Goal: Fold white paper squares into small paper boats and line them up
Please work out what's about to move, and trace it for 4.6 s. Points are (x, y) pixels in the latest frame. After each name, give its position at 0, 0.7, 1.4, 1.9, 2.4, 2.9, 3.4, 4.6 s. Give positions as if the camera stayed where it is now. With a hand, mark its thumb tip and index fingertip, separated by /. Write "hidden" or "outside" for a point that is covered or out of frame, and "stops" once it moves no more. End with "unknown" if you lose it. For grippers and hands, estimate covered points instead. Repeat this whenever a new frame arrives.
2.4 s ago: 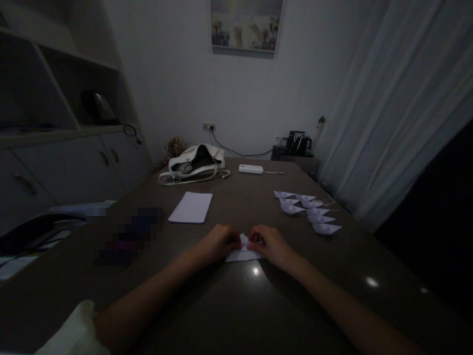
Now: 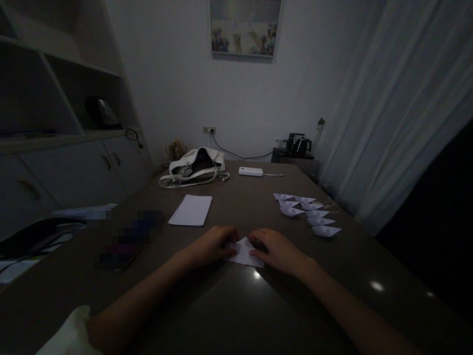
folded white paper: (245, 253) (244, 251) (247, 239) (245, 230) (246, 232) (243, 233) (245, 231) (248, 230)
left hand: (234, 252)/(237, 243) (238, 250)/(241, 245) (242, 248)/(244, 238) (241, 241)/(244, 222) (242, 243)/(250, 224) (242, 237)/(247, 228) (242, 233)/(244, 228) (236, 226)/(239, 229)
right hand: (253, 253)/(249, 243) (250, 252)/(248, 238) (252, 233)/(255, 231) (249, 241)/(248, 229) (248, 241)/(245, 230) (249, 237)/(248, 230) (251, 231)/(250, 231) (259, 222)/(258, 224)

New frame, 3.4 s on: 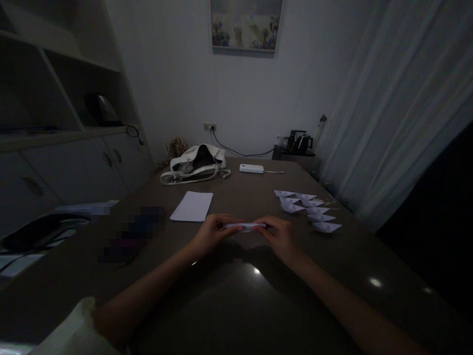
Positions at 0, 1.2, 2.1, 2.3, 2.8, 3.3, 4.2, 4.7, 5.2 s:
folded white paper: (245, 227) (249, 226) (246, 237) (248, 234) (251, 228) (245, 241) (240, 246) (253, 232) (248, 241)
left hand: (243, 229)/(245, 224) (237, 222)/(240, 225) (243, 232)/(241, 243) (241, 231)/(239, 241) (238, 227)/(237, 236) (247, 233)/(240, 246) (246, 233)/(242, 247) (243, 231)/(239, 244) (245, 241)/(235, 250)
right hand: (252, 226)/(251, 227) (260, 218)/(258, 220) (254, 225)/(252, 227) (257, 223)/(254, 225) (261, 218)/(259, 220) (251, 229)/(250, 230) (251, 227)/(251, 233) (262, 217)/(263, 222) (255, 226)/(257, 230)

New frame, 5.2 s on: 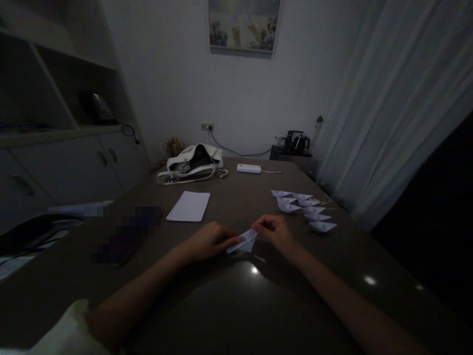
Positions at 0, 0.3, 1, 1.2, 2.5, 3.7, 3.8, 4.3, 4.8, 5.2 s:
folded white paper: (245, 241) (241, 243) (243, 222) (247, 230) (249, 236) (244, 226) (244, 228) (243, 235) (243, 240) (243, 241)
left hand: (241, 241)/(231, 250) (239, 241)/(230, 249) (234, 230)/(235, 230) (241, 241)/(252, 236) (244, 244)/(248, 227) (242, 232)/(240, 230) (244, 235)/(241, 228) (239, 234)/(242, 229) (239, 237)/(241, 235) (241, 238)/(242, 239)
right hand: (251, 226)/(254, 229) (248, 229)/(250, 234) (249, 226)/(258, 232) (244, 231)/(247, 238) (245, 235)/(250, 226) (246, 231)/(245, 228) (247, 230)/(246, 232) (242, 234)/(245, 237) stops

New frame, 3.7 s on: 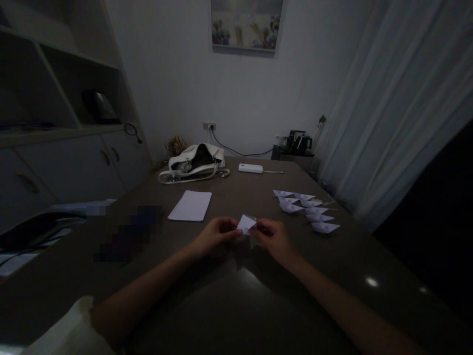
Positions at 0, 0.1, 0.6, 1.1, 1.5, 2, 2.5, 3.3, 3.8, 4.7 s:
folded white paper: (246, 226) (246, 228) (245, 236) (245, 240) (245, 242) (247, 240) (246, 230) (244, 232) (242, 244) (240, 246)
left hand: (244, 232)/(242, 230) (246, 235)/(243, 228) (241, 234)/(244, 229) (241, 237)/(243, 235) (243, 239)/(244, 240) (247, 232)/(245, 231) (245, 229)/(242, 232) (243, 233)/(244, 231) (247, 244)/(244, 244) (244, 236)/(241, 238)
right hand: (248, 231)/(247, 228) (249, 230)/(248, 232) (244, 234)/(247, 237) (245, 233)/(251, 242) (247, 235)/(249, 239) (245, 236)/(247, 237) (252, 225)/(254, 229) (252, 229)/(256, 233) (245, 238)/(247, 236) (245, 238)/(244, 240)

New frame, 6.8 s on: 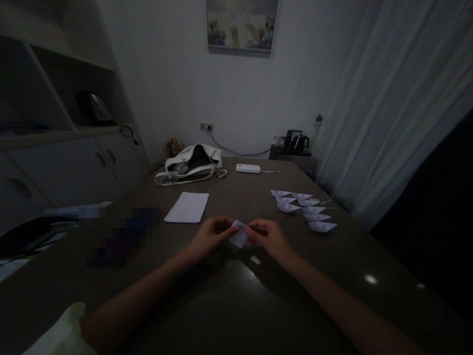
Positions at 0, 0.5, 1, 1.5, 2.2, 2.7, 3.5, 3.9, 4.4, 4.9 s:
folded white paper: (239, 234) (239, 231) (236, 234) (236, 237) (240, 239) (244, 240) (241, 227) (245, 226) (238, 242) (248, 233)
left hand: (241, 227)/(239, 230) (238, 225)/(237, 232) (237, 227)/(236, 234) (237, 227)/(235, 235) (240, 227)/(235, 235) (240, 229)/(233, 242) (235, 220)/(232, 237) (243, 229)/(238, 241) (242, 231)/(241, 244) (242, 245)/(245, 234)
right hand: (244, 230)/(245, 232) (246, 227)/(248, 228) (245, 233)/(248, 232) (243, 233)/(248, 232) (247, 228)/(248, 234) (246, 228)/(251, 238) (244, 228)/(245, 239) (245, 225)/(243, 233) (240, 234)/(240, 248) (248, 226)/(246, 229)

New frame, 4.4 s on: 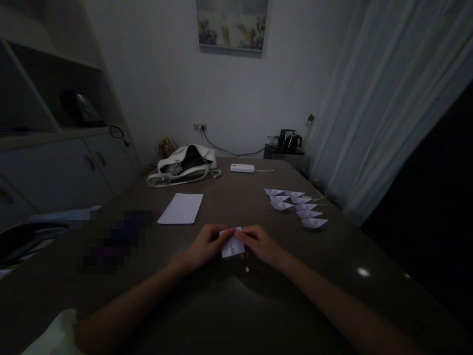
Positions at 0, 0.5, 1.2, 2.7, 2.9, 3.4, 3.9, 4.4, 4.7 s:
folded white paper: (232, 242) (241, 233) (233, 225) (235, 225) (234, 232) (233, 234) (238, 233) stops
left hand: (236, 230)/(235, 243) (236, 245)/(238, 233) (231, 227)/(224, 227) (230, 221)/(229, 217) (234, 227)/(236, 224) (235, 231)/(235, 232) stops
right hand: (234, 233)/(234, 247) (241, 225)/(240, 228) (240, 227)/(242, 222) (244, 221)/(246, 219) (242, 226)/(242, 222) (239, 227)/(240, 237) (239, 227)/(239, 234) (240, 226)/(243, 236) (239, 228)/(242, 236)

